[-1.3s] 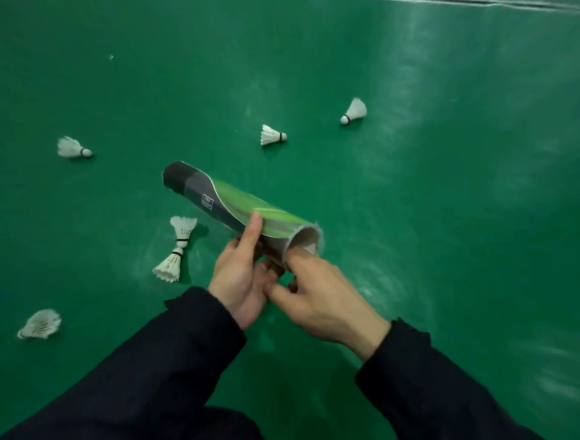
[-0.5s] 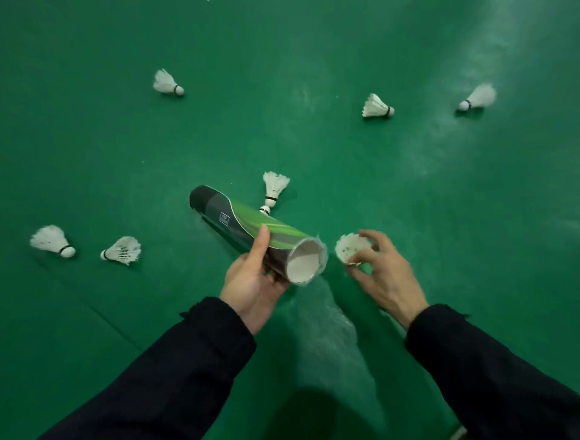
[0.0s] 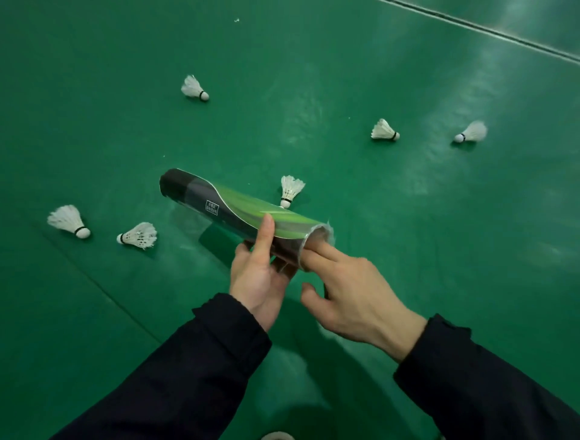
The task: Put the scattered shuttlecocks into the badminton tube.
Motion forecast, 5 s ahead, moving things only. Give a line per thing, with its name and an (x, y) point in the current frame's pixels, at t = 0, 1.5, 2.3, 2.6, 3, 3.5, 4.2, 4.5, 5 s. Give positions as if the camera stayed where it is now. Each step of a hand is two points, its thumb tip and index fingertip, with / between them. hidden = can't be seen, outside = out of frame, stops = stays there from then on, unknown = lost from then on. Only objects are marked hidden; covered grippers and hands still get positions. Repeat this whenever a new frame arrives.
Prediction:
green and black badminton tube: (245, 217) (172, 233) (185, 229) (196, 234) (214, 214) (197, 220) (10, 302) outside outside
white feather shuttlecock: (290, 191) (290, 191) (290, 191) (290, 191) (291, 186) (282, 207) hidden hidden hidden
left hand: (266, 218)/(277, 228) (187, 224)/(209, 234) (198, 218)/(220, 231) (210, 226)/(228, 238) (234, 211)/(240, 221) (213, 210)/(228, 224) (19, 290)/(85, 269) (10, 311)/(67, 294) outside
right hand: (303, 285)/(293, 264) (249, 241)/(244, 235) (239, 254)/(237, 246) (250, 247)/(250, 252) (290, 190)/(290, 168) (295, 218)/(295, 212) (94, 326)/(71, 314) (65, 346)/(79, 336) (75, 308)/(77, 319)

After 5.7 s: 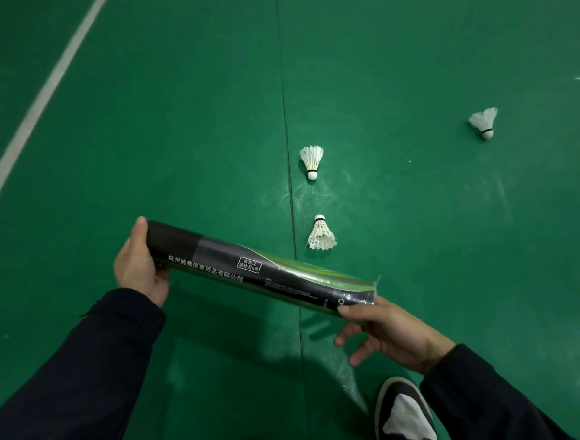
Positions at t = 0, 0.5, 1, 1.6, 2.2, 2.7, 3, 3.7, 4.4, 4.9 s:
green and black badminton tube: (260, 270) (255, 266) (222, 237) (226, 247) (231, 248) (235, 244) (250, 233) (279, 175) (225, 174) (279, 162)
white feather shuttlecock: (321, 233) (321, 233) (321, 233) (322, 221) (324, 245) hidden hidden hidden hidden hidden
white feather shuttlecock: (312, 161) (312, 161) (312, 161) (312, 161) (312, 161) (312, 161) (312, 161) (312, 161) (309, 159) (358, 176)
left hand: (145, 220)/(154, 229) (134, 234)/(149, 248) (261, 244)/(258, 241) (264, 242)/(260, 246) (254, 243)/(258, 253) (270, 241)/(268, 241) (294, 231)/(277, 233) (313, 182)/(307, 185) (248, 175)/(249, 182) (297, 162)/(301, 170)
right hand: (335, 318)/(323, 298) (331, 282)/(321, 276) (311, 263)/(297, 259) (326, 243)/(325, 237) (324, 243)/(332, 240) (308, 263)/(302, 254) (324, 256)/(323, 246) (359, 211)/(354, 207) (310, 168)/(310, 138) (355, 187)/(344, 179)

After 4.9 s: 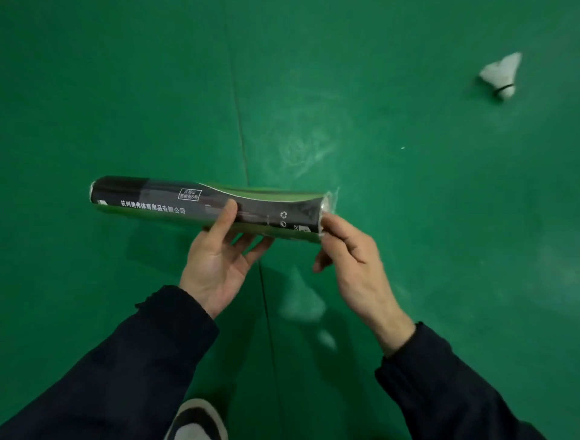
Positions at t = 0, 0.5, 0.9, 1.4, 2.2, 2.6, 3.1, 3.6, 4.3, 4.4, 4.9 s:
green and black badminton tube: (210, 209) (557, 161) outside outside outside outside outside outside outside outside outside
left hand: (235, 205)/(246, 209) outside outside outside outside outside outside outside outside outside outside
right hand: (321, 234)/(303, 225) outside outside outside outside outside outside outside outside outside outside

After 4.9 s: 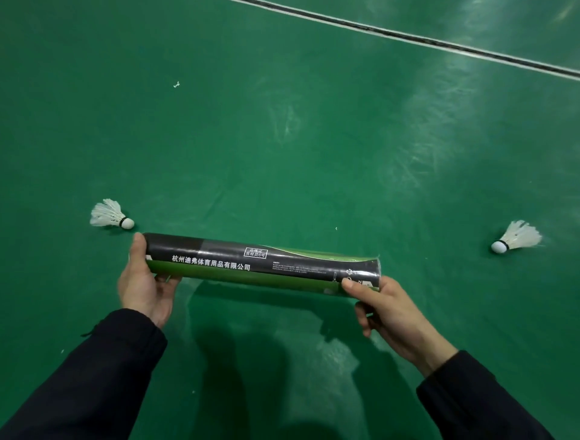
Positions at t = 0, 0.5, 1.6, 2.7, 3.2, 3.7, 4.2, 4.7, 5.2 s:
green and black badminton tube: (261, 264) (274, 264) (374, 213) (294, 213) (34, 248) outside outside outside outside
white feather shuttlecock: (111, 215) (111, 215) (111, 215) (111, 215) (111, 215) (111, 215) (111, 215) (104, 220) (35, 243)
left hand: (143, 236)/(157, 243) (166, 240)/(178, 249) (433, 248)/(411, 241) (345, 231)/(333, 227) (91, 253)/(120, 235) outside/(21, 266) (17, 272)/(29, 272) outside outside
right hand: (342, 284)/(333, 276) (351, 273)/(350, 269) (532, 276)/(508, 276) (410, 275)/(388, 249) (146, 287)/(140, 255) (23, 293)/(26, 278) (71, 261)/(69, 266) (116, 219)/(90, 207) (36, 267)/(15, 260)

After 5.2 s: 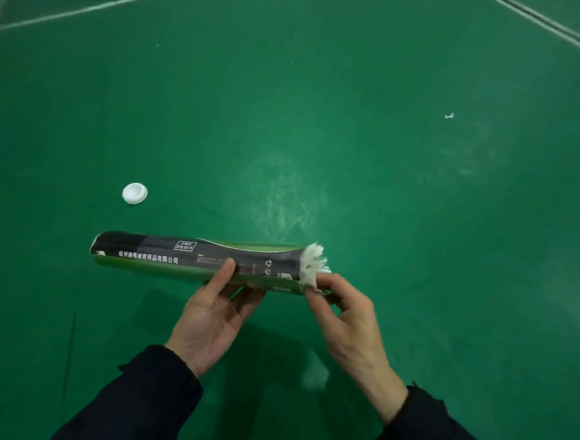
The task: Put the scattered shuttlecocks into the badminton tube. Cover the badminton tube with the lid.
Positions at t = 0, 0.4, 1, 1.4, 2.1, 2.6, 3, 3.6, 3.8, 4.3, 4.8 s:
green and black badminton tube: (201, 261) (203, 262) (255, 248) (225, 226) (201, 214) (221, 203) (209, 207) (234, 203) (241, 206) (249, 209) (241, 215)
white round tube lid: (135, 193) (135, 193) (135, 193) (135, 193) (135, 193) (134, 192) (137, 204) (132, 185) (136, 181) (138, 186) (147, 182)
left hand: (232, 264)/(244, 270) (251, 272)/(255, 264) (97, 213)/(101, 220) (114, 203)/(142, 202) (117, 173)/(154, 181) (119, 184)/(124, 180) (146, 201)/(133, 202) (110, 168)/(137, 171) (118, 170)/(123, 158) (120, 172)/(122, 175) (134, 172)/(146, 169)
right hand: (302, 290)/(299, 279) (291, 302)/(294, 296) (344, 255)/(337, 266) (284, 231)/(270, 239) (239, 208)/(270, 225) (268, 200)/(264, 206) (268, 204)/(269, 215) (298, 208)/(287, 211) (303, 209)/(297, 212) (315, 220)/(303, 223) (305, 224)/(299, 228)

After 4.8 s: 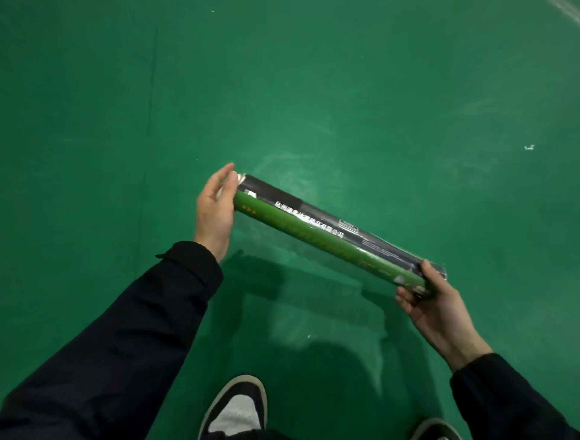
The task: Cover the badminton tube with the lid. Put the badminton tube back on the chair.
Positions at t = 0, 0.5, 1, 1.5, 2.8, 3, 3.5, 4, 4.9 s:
green and black badminton tube: (337, 236) (321, 233) (338, 245) (337, 253) (337, 254) (328, 249) (310, 241) (348, 224) hidden
white round tube lid: (236, 183) (225, 186) (238, 197) hidden hidden hidden hidden hidden hidden
left hand: (234, 176)/(240, 171) (221, 184)/(237, 177) (252, 193)/(248, 182) (241, 209)/(241, 200) (232, 218)/(244, 223) (225, 205)/(244, 214) (210, 208)/(224, 221) (236, 181)/(251, 186) unknown
right hand: (418, 263)/(406, 263) (409, 259)/(394, 260) (411, 267)/(404, 271) (409, 269)/(403, 271) (435, 256)/(419, 268) (429, 257)/(412, 270) (412, 253)/(398, 256) (458, 250)/(436, 253) unknown

